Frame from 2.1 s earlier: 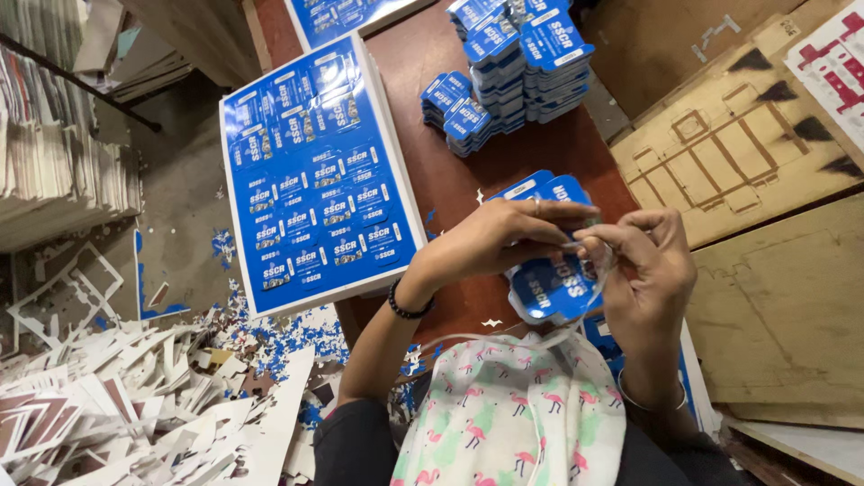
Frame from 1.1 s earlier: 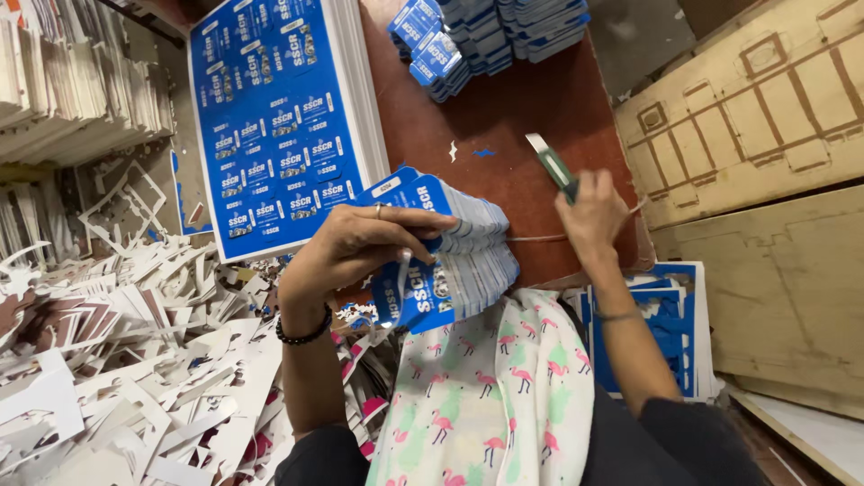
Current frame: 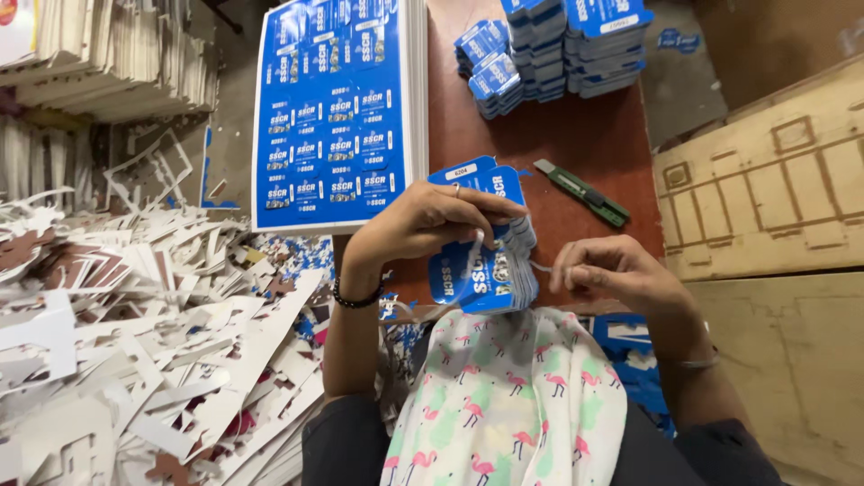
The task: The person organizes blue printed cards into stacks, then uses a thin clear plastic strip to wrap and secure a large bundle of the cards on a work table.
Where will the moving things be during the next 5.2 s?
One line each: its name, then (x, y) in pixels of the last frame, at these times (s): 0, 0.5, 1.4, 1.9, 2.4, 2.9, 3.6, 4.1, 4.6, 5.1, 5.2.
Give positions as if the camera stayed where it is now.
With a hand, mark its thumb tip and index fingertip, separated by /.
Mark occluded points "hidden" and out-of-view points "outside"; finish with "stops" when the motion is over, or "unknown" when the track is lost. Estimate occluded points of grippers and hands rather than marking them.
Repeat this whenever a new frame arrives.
bundle of blue printed cards: (482, 240) (476, 233) (480, 245) (457, 251) (462, 236) (476, 231) (454, 220) (451, 218) (451, 220) (438, 213) (442, 214)
thin clear plastic strip: (540, 267) (549, 271) (430, 260) (424, 259) (466, 277) (509, 270) (475, 266) (456, 278) (448, 281) (444, 208) (447, 210)
left hand: (479, 238)/(488, 238) (481, 238)/(485, 238) (477, 224)/(497, 189) (446, 209)/(490, 205) (492, 229)/(456, 152) (533, 234)/(551, 128) (456, 238)/(462, 211) (457, 193)/(472, 177) (460, 220)/(470, 205) (434, 195)/(425, 187) (425, 195)/(422, 184)
right hand: (571, 275)/(565, 287) (623, 285)/(598, 266) (479, 189)/(459, 184) (480, 235)/(484, 212) (488, 227)/(482, 207) (519, 223)/(513, 199) (491, 230)/(457, 216) (487, 230)/(460, 195) (481, 229)/(464, 214) (473, 237)/(459, 213) (480, 232)/(470, 212)

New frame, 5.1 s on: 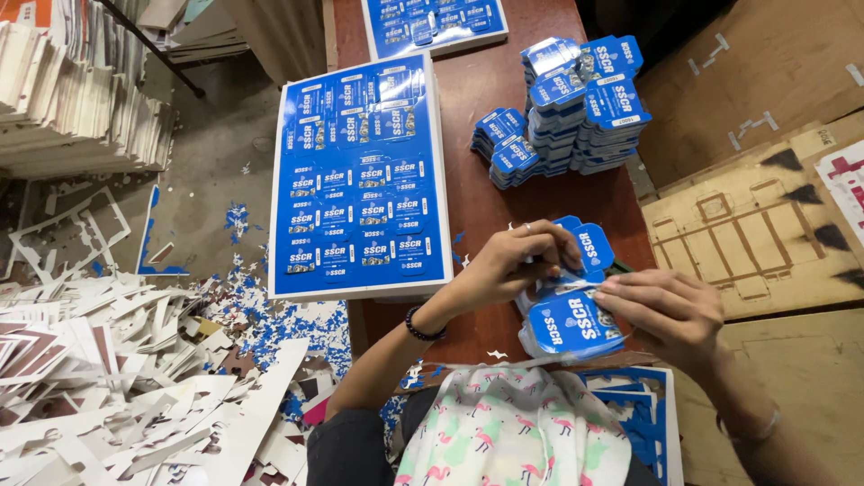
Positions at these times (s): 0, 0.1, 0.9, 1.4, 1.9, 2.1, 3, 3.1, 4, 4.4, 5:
bundle of blue printed cards: (570, 292) (571, 292) (595, 302) (586, 300) (582, 303) (578, 304) (568, 303) (569, 296) (589, 313) (581, 308) (590, 321)
thin clear plastic strip: (575, 286) (576, 288) (605, 305) (603, 300) (662, 329) (661, 322) (627, 330) (633, 330) (613, 318) (616, 302) (609, 316)
left hand: (562, 275)/(557, 268) (551, 274)/(555, 266) (514, 236)/(516, 237) (547, 324)/(568, 283) (586, 319)/(591, 315) (628, 322)/(633, 319) (575, 320)/(568, 316) (578, 318)/(574, 313) (596, 319)/(596, 321) (573, 332)/(602, 291) (597, 333)/(607, 329)
right hand: (604, 312)/(597, 291) (605, 307)/(602, 290) (693, 278)/(684, 285) (673, 292)/(642, 306) (666, 286)/(639, 303) (642, 289)/(641, 299) (690, 316)/(673, 322) (733, 348)/(712, 340) (687, 301)/(653, 316) (668, 301)/(642, 317) (688, 274)/(663, 303)

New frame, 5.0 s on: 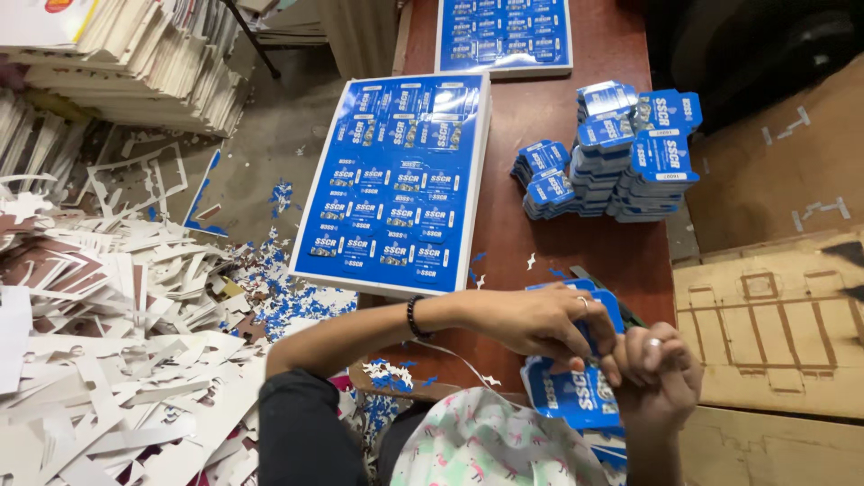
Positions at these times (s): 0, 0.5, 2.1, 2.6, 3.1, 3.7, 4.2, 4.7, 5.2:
bundle of blue printed cards: (574, 362) (579, 358) (603, 318) (602, 321) (600, 323) (564, 361) (553, 404) (567, 379) (570, 392)
thin clear plastic strip: (594, 362) (604, 377) (397, 321) (418, 331) (437, 341) (500, 441) (487, 448) (520, 440) (591, 347)
left hand: (575, 375)/(588, 374) (589, 396)/(615, 405) (601, 388)/(603, 374) unknown
right hand: (685, 341)/(653, 364) (701, 337)/(674, 372) unknown

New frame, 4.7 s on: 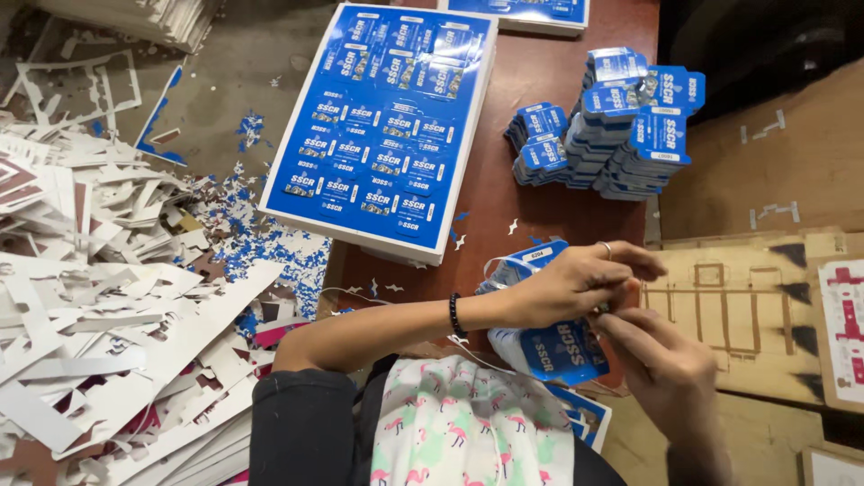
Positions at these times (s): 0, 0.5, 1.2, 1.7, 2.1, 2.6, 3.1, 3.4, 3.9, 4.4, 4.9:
bundle of blue printed cards: (551, 316) (553, 326) (549, 317) (541, 317) (547, 320) (545, 322) (546, 321) (544, 320) (546, 318) (547, 318) (524, 297)
thin clear plastic strip: (499, 366) (580, 287) (574, 281) (574, 280) (578, 295) (574, 308) (560, 296) (556, 297) (553, 291) (575, 305) (564, 295)
left hand: (623, 291)/(634, 293) (564, 300)/(583, 274) (535, 316)/(559, 288) (548, 321)/(558, 298) (548, 324)/(561, 310) (544, 327)/(561, 315) (544, 328)/(563, 311) (545, 327)/(565, 311) (539, 331)/(569, 312) (566, 312)/(553, 309) (546, 299)/(549, 295)
right hand: (605, 332)/(602, 313) (587, 347)/(573, 312) (595, 345)/(575, 314) (594, 346)/(574, 315) (593, 334)/(582, 305) (597, 314)/(595, 298) (583, 303)/(583, 288) (581, 313)/(580, 294) (592, 315)/(574, 271) (566, 348)/(586, 328) (558, 313)/(575, 322)

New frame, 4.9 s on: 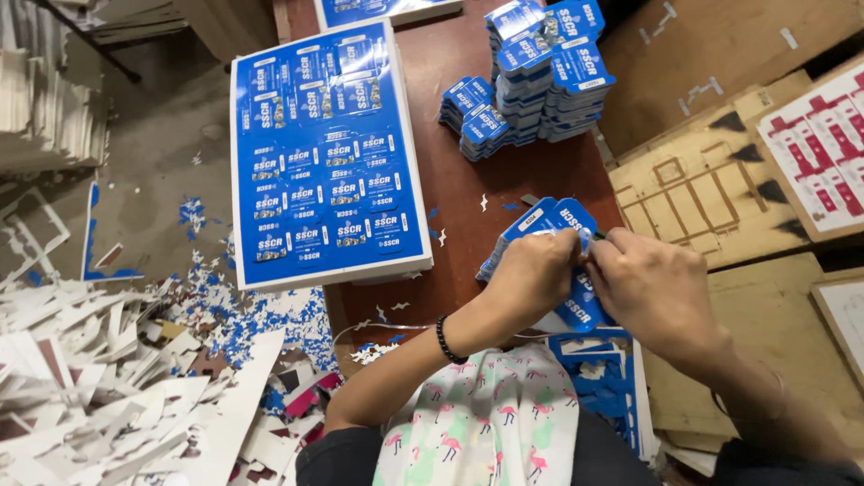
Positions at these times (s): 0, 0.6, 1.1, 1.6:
bundle of blue printed cards: (551, 265) (548, 258) (541, 255) (540, 248)
right hand: (590, 264)/(608, 265) (610, 282)/(621, 272) (589, 273)/(588, 245) (586, 250)/(594, 246)

